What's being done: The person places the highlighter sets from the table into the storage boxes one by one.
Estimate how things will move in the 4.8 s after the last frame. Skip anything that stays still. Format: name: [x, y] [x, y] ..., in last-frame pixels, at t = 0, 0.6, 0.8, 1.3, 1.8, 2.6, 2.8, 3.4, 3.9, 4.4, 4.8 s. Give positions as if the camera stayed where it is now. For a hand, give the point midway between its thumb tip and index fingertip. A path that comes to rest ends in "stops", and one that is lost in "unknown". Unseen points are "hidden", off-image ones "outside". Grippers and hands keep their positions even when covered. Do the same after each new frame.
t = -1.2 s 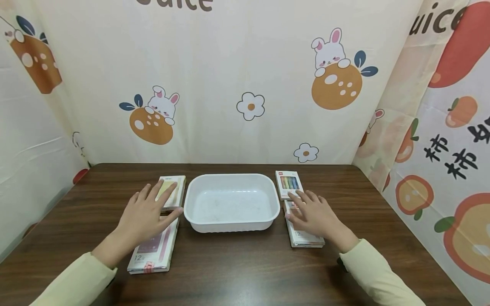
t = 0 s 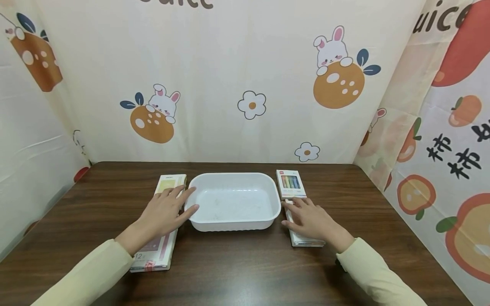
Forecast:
orange highlighter box: [304, 223] [304, 223] [304, 223] [304, 223] [305, 222] [304, 210] [304, 204] [293, 192] [275, 187] [262, 186] [259, 191]
right hand: [283, 214] [284, 215] [284, 215] [284, 215] [285, 215] [285, 202] [286, 198] [273, 185] [256, 183] [242, 180] [238, 185]

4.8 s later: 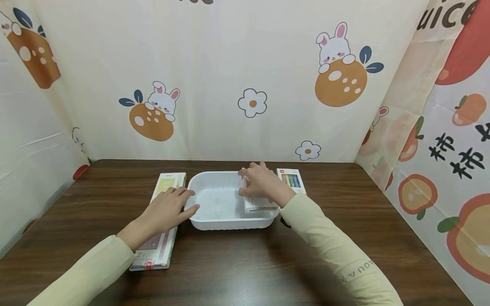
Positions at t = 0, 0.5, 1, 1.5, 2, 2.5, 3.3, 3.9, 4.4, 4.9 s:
orange highlighter box: [260, 190] [257, 197] [256, 200] stops
right hand: [239, 184] [238, 190] [236, 196] [235, 198] [234, 197] [238, 189] [253, 179] [273, 172] [282, 173] [282, 177]

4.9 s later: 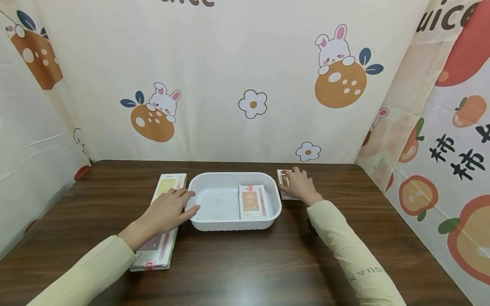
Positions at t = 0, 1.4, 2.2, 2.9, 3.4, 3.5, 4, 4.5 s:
multicolor highlighter box: [292, 184] [291, 184] [292, 180] [294, 177] [290, 176] [287, 178] [276, 182] [265, 186]
right hand: [283, 178] [281, 181] [283, 178] [286, 173] [281, 173] [278, 173] [265, 179] [253, 186]

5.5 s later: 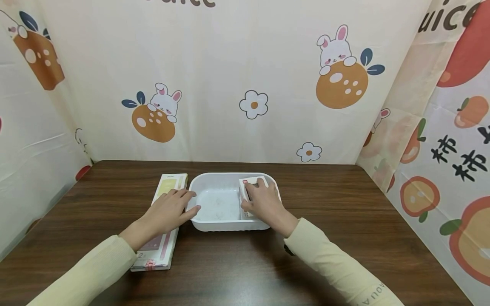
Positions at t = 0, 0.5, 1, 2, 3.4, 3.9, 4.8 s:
right hand: [245, 195] [244, 196] [245, 198] [248, 197] [270, 189] [272, 191] [273, 191]

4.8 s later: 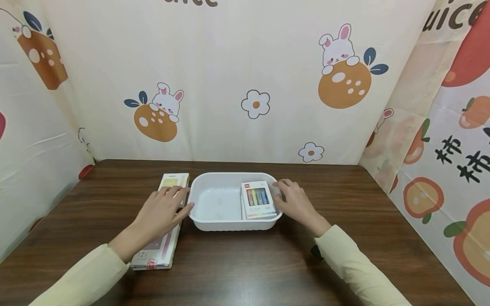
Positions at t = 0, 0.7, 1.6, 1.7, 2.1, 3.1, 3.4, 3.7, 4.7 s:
purple highlighter box: [157, 241] [157, 241] [157, 241] [157, 241] [157, 241] [157, 240] [157, 236] [157, 229] [172, 202]
left hand: [189, 199] [176, 214] [176, 223] [176, 223] [175, 222] [175, 221] [174, 218] [173, 214] [188, 188]

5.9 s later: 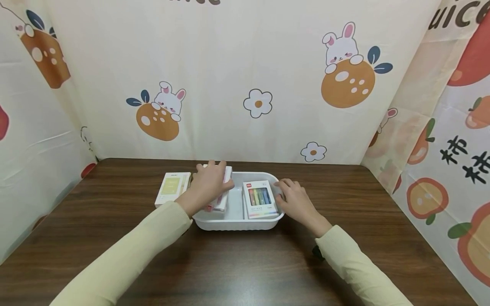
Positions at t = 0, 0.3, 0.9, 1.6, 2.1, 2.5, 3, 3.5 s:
purple highlighter box: [212, 189] [217, 193] [217, 201] stops
left hand: [227, 175] [231, 180] [230, 190] [230, 194] [230, 194] [230, 193] [227, 190] [220, 177]

